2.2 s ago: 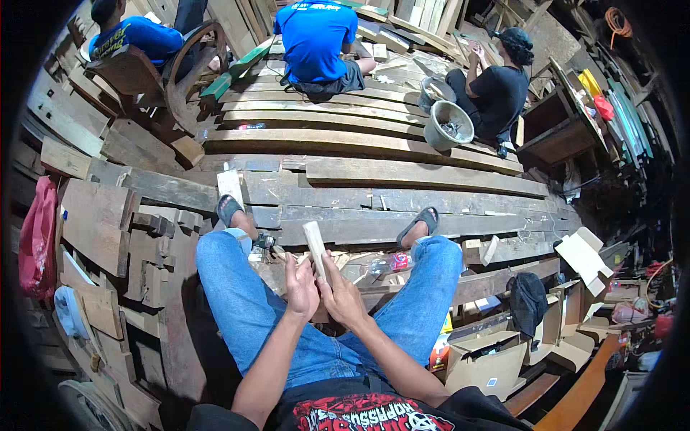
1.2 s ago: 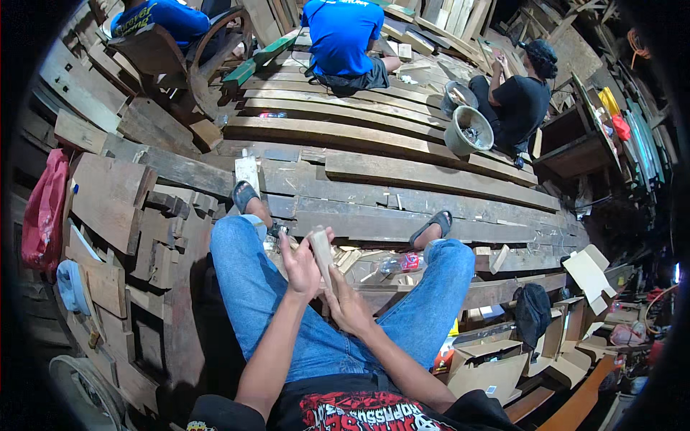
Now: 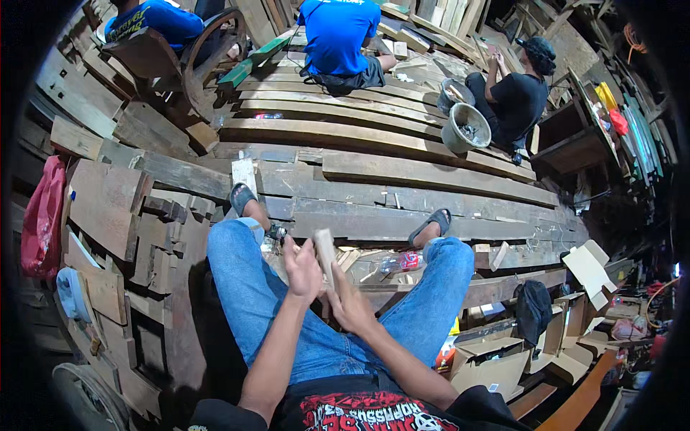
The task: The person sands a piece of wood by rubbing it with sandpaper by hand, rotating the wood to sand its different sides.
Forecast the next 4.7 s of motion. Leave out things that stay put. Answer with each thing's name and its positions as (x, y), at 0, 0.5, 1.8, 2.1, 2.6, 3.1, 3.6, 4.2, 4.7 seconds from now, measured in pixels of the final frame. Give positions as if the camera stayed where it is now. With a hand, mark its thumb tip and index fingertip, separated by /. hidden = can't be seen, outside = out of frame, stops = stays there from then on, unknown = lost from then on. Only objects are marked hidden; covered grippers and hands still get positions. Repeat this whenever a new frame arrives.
pale carved wood piece: (328, 260) (331, 243) (322, 264) (320, 262) (338, 244) (335, 244) (328, 264) (332, 257) (334, 257)
left hand: (284, 238)/(326, 233) (307, 246)/(340, 242) (281, 239)/(324, 232) (279, 237)/(321, 230) (302, 250)/(338, 242) (310, 251)/(345, 247) (288, 248)/(329, 241) (299, 248)/(337, 242) (292, 248)/(337, 241)
right hand: (333, 290)/(339, 264) (332, 276)/(345, 249) (326, 290)/(335, 260) (325, 288)/(334, 261) (339, 271)/(349, 250) (337, 272)/(349, 244) (334, 289)/(343, 261) (337, 285)/(348, 256) (335, 283)/(348, 254)

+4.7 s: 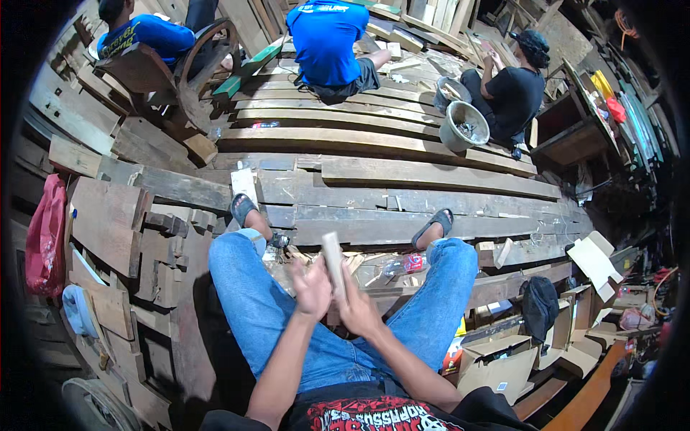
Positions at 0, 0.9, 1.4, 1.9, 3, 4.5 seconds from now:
pale carved wood piece: (335, 265) (327, 269) (342, 248) (330, 257) (330, 274) (327, 271)
left hand: (293, 259)/(338, 249) (286, 253)/(328, 240) (321, 267)/(347, 253) (297, 265)/(333, 249) (290, 252)/(335, 245) (281, 254)/(330, 242)
right hand: (338, 291)/(350, 262) (334, 295)/(341, 267) (342, 276)/(354, 251) (335, 285)/(348, 255) (328, 306)/(346, 272) (331, 294)/(351, 264)

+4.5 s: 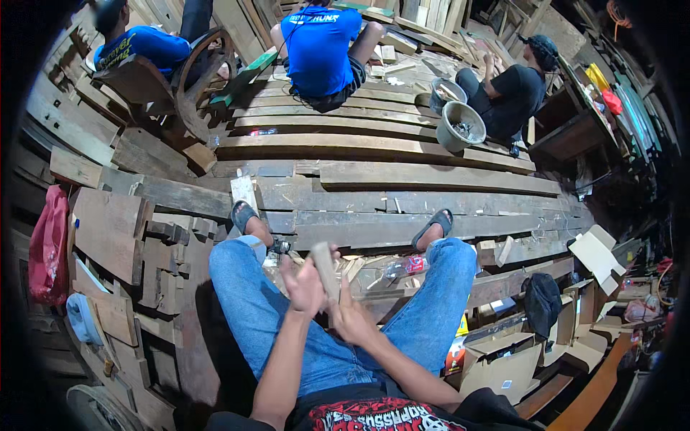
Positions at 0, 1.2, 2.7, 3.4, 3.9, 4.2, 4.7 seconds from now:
pale carved wood piece: (327, 274) (325, 277) (335, 260) (324, 270) (336, 264) (331, 266) (335, 257)
left hand: (280, 258)/(329, 246) (278, 256)/(324, 242) (299, 266)/(338, 252) (280, 258)/(325, 243) (301, 265)/(343, 253) (288, 263)/(332, 248) (311, 272)/(343, 257)
right hand: (331, 297)/(350, 267) (332, 301)/(350, 274) (340, 282)/(358, 261) (329, 291)/(351, 263) (343, 282)/(361, 261) (338, 284)/(357, 262) (336, 279)/(349, 255)

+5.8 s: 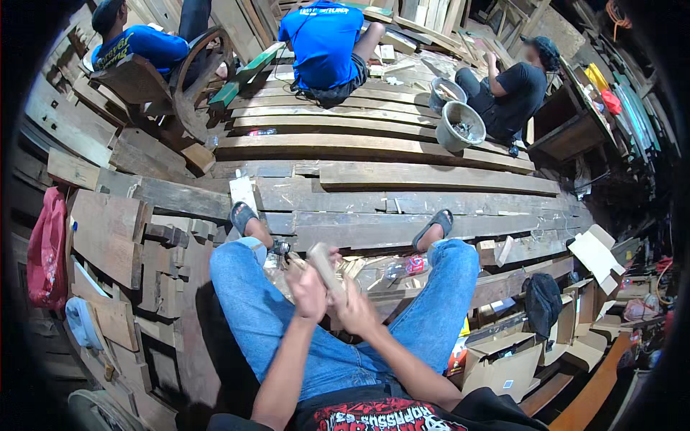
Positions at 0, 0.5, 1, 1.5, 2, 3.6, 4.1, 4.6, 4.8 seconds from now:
pale carved wood piece: (327, 274) (324, 279) (326, 267) (324, 255) (327, 265) (326, 276) (324, 275) (332, 260) (324, 258)
left hand: (285, 267)/(327, 249) (274, 265)/(321, 248) (283, 266)/(327, 250) (292, 285)/(329, 259) (288, 270)/(332, 251) (288, 271)/(329, 249) (286, 266)/(322, 247) (297, 275)/(340, 255) (312, 273)/(330, 256)
right hand: (338, 289)/(349, 269) (330, 301)/(345, 274) (333, 290)/(344, 272) (330, 276)/(340, 260) (334, 287)/(348, 265) (337, 291)/(344, 274) (332, 296)/(343, 276) (336, 282)/(346, 268) (327, 279)/(345, 258)

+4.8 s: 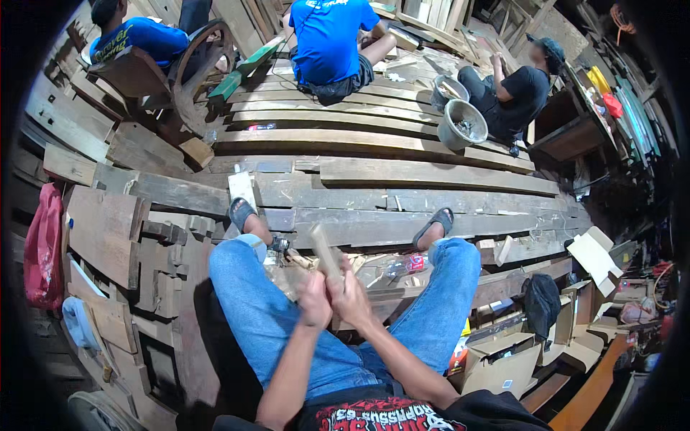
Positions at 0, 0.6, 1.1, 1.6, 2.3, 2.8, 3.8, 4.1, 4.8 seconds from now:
pale carved wood piece: (327, 256) (327, 258) (330, 260) (328, 269) (335, 276) (327, 276) (336, 273) (335, 267) (341, 275)
left hand: (316, 273)/(333, 255) (312, 283)/(336, 252) (314, 279)/(336, 253) (310, 278)/(334, 249) (298, 268)/(331, 242) (297, 277)/(334, 249) (307, 274)/(335, 246) (322, 261)/(336, 247) (314, 251)/(332, 259)
right hand: (330, 278)/(348, 257) (332, 279)/(344, 260) (337, 278)/(343, 266) (332, 287)/(344, 267) (338, 294)/(352, 269) (327, 292)/(342, 265) (338, 283)/(350, 267) (337, 283)/(349, 264) (355, 298)/(355, 293)

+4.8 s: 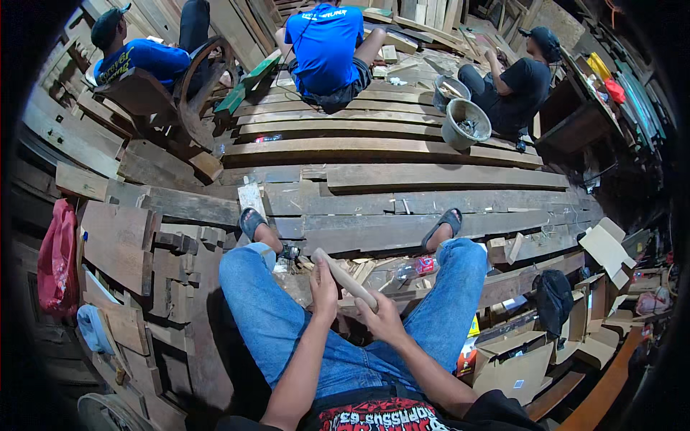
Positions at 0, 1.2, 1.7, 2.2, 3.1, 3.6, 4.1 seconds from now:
pale carved wood piece: (345, 279) (337, 273) (337, 268) (350, 277) (354, 276) (357, 277) (360, 274)
left hand: (318, 256)/(336, 263) (340, 259)/(345, 260) (332, 257)/(346, 258) (343, 260)/(357, 258) (352, 264)/(358, 258) (349, 263)/(352, 256) (354, 266)/(354, 261)
right hand: (359, 301)/(360, 296) (346, 300)/(344, 300) (359, 285)/(356, 295) (362, 284)/(353, 280) (366, 280)/(376, 262) (364, 282)/(367, 264) (369, 281)/(369, 265)

